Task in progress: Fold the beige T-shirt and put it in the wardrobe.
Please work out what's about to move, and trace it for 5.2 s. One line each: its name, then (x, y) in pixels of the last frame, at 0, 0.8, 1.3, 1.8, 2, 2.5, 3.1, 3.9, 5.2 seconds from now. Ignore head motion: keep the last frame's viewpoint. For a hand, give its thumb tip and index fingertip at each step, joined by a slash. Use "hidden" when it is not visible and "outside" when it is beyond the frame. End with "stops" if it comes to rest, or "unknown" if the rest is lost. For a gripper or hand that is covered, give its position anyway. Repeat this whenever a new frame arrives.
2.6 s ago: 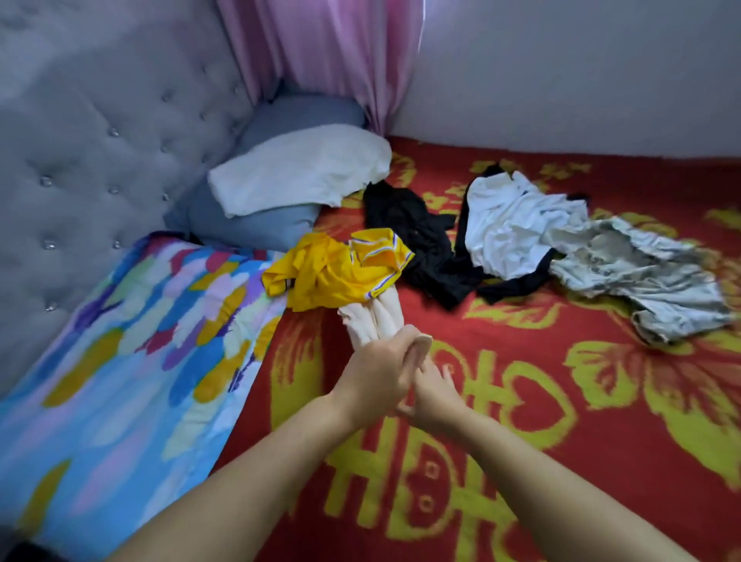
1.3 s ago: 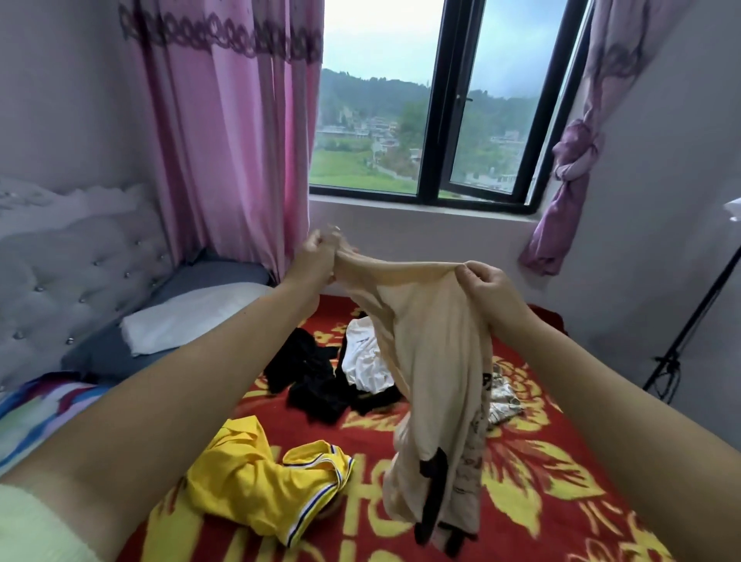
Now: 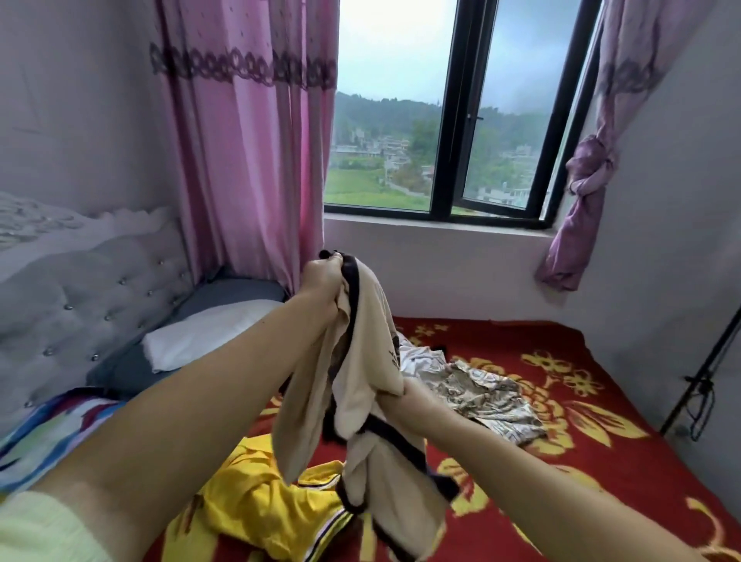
beige T-shirt with black trim: (365, 400) (421, 422) (356, 418) (331, 393) (328, 397) (360, 407) (407, 420) (432, 400) (448, 499)
left hand: (337, 258)/(349, 265) (376, 302)/(391, 313) (322, 240)/(338, 246) (369, 247)/(362, 269) (333, 215)/(331, 235) (279, 241)/(284, 252) (397, 274)/(418, 273) (432, 288)/(436, 295) outside
right hand: (375, 396)/(371, 396) (425, 378)/(422, 362) (542, 327)/(525, 336) (366, 361)/(352, 320) (369, 394)/(374, 397) (465, 276)/(460, 278) (379, 269)/(387, 262) (503, 298)/(506, 309) outside

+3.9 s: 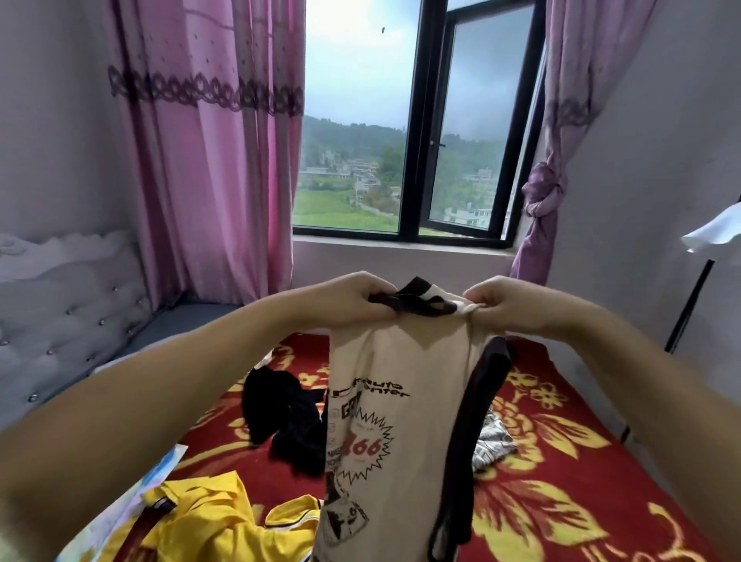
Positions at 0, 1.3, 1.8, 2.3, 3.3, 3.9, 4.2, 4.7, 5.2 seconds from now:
beige T-shirt with black trim: (403, 429) (426, 528) outside outside outside outside outside outside outside
left hand: (398, 314)/(403, 321) outside outside outside outside outside (364, 544)/(364, 530) outside outside
right hand: (468, 322)/(471, 333) outside outside outside outside outside (444, 549)/(436, 532) outside outside

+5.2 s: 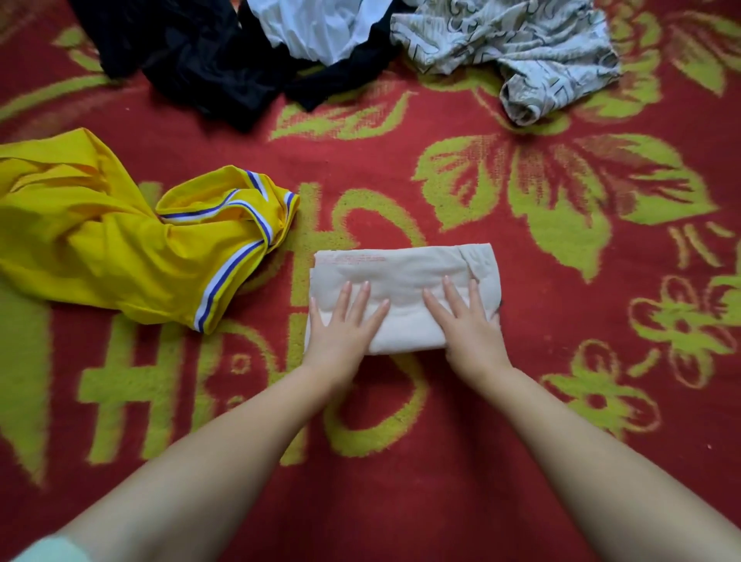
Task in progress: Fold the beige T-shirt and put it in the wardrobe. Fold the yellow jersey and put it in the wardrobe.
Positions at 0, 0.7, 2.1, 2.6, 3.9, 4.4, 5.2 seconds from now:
beige T-shirt with black trim: (403, 299) outside hidden outside outside outside hidden
left hand: (350, 333)/(385, 292) outside unknown
right hand: (459, 333)/(427, 286) (15, 518)/outside unknown

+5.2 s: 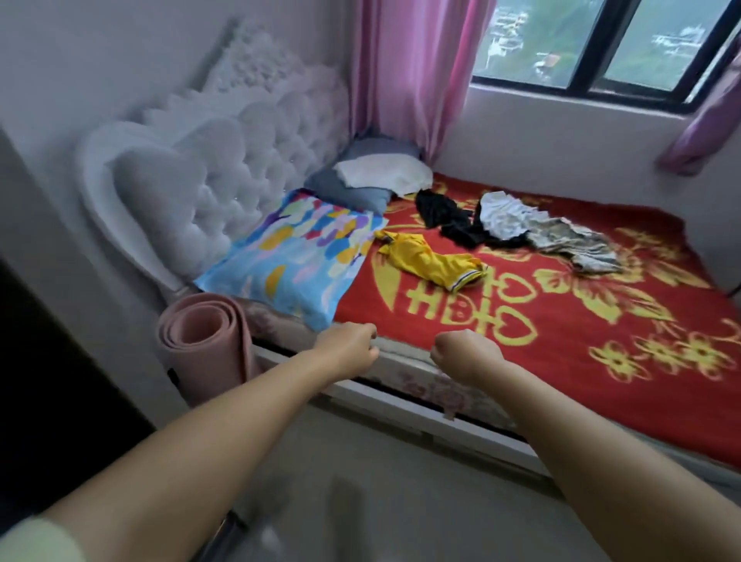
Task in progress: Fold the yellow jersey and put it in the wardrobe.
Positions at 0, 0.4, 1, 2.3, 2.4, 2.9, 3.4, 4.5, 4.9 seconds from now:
yellow Lakers jersey: (431, 261) (431, 261) (431, 261) (483, 210) (486, 194) (545, 163) (624, 146) (578, 160) (588, 171)
left hand: (375, 340)/(375, 332) (491, 305)/(482, 303) (484, 253)/(480, 258) (465, 175)/(463, 180) (475, 150)/(470, 156) (510, 104)/(514, 105) (639, 80)/(635, 90) (584, 58)/(552, 79) (593, 87)/(597, 86)
right hand: (433, 342)/(447, 361) (537, 307)/(533, 304) (525, 257)/(524, 257) (537, 195)/(542, 192) (556, 175)/(558, 170) (658, 98)/(647, 95) (670, 72)/(653, 64) (702, 74)/(681, 89) (647, 81)/(627, 88)

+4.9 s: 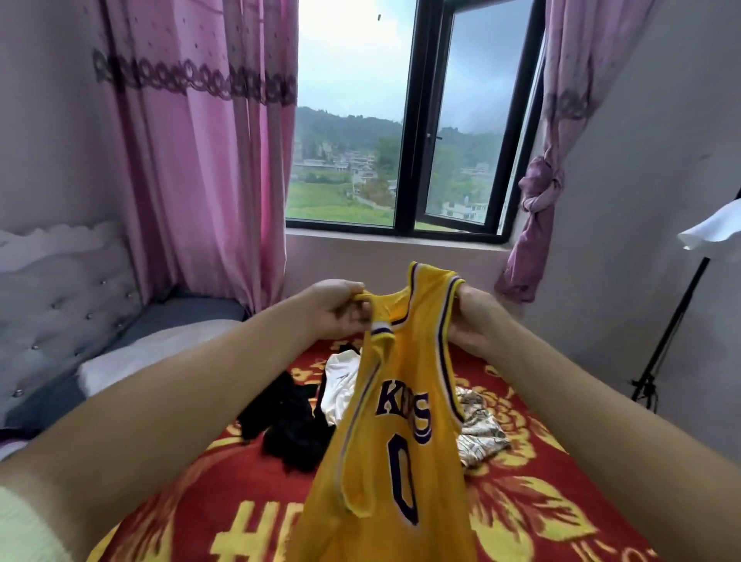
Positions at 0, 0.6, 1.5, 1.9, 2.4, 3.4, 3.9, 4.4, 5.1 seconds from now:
yellow Lakers jersey: (396, 429) (376, 413) (413, 430) (388, 366) (360, 437) (356, 526) outside outside outside
left hand: (362, 290)/(361, 296) (409, 300)/(411, 242) (404, 326)/(401, 316) (376, 200)/(377, 205) (359, 485)/(347, 483) outside outside outside/(329, 554) outside
right hand: (435, 280)/(411, 290) (411, 299)/(386, 286) (447, 341)/(443, 336) (440, 218)/(432, 219) (418, 477)/(408, 485) outside outside outside/(376, 552) outside

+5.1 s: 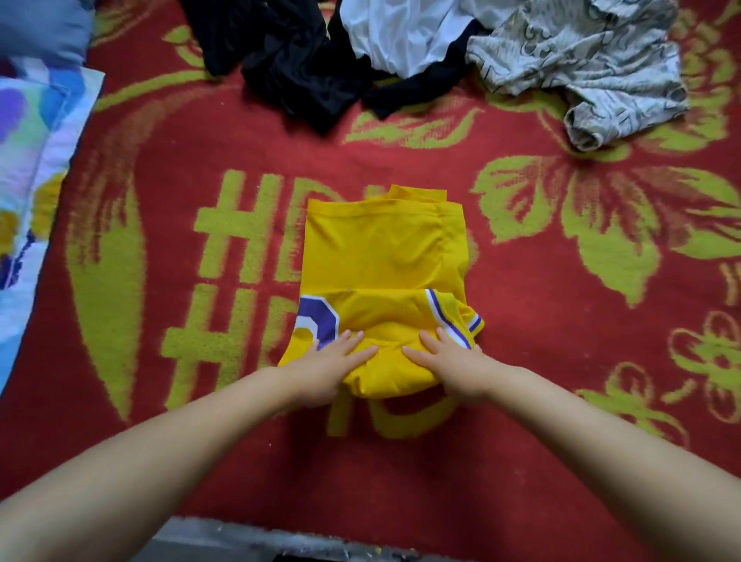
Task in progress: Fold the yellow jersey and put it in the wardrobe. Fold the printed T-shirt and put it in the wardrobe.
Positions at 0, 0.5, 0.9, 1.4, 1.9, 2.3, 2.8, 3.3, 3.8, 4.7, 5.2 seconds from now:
yellow Lakers jersey: (384, 295) (386, 278) (387, 280) (387, 268) (223, 345) outside hidden hidden outside outside outside
left hand: (323, 376)/(376, 344) (351, 237)/(348, 199) (367, 290)/(356, 251) (343, 307)/(374, 265) (165, 372)/(210, 291) outside unknown
right hand: (450, 379)/(400, 346) (435, 232)/(431, 198) (400, 285)/(403, 247) (414, 308)/(397, 264) (331, 314)/(258, 278) outside unknown

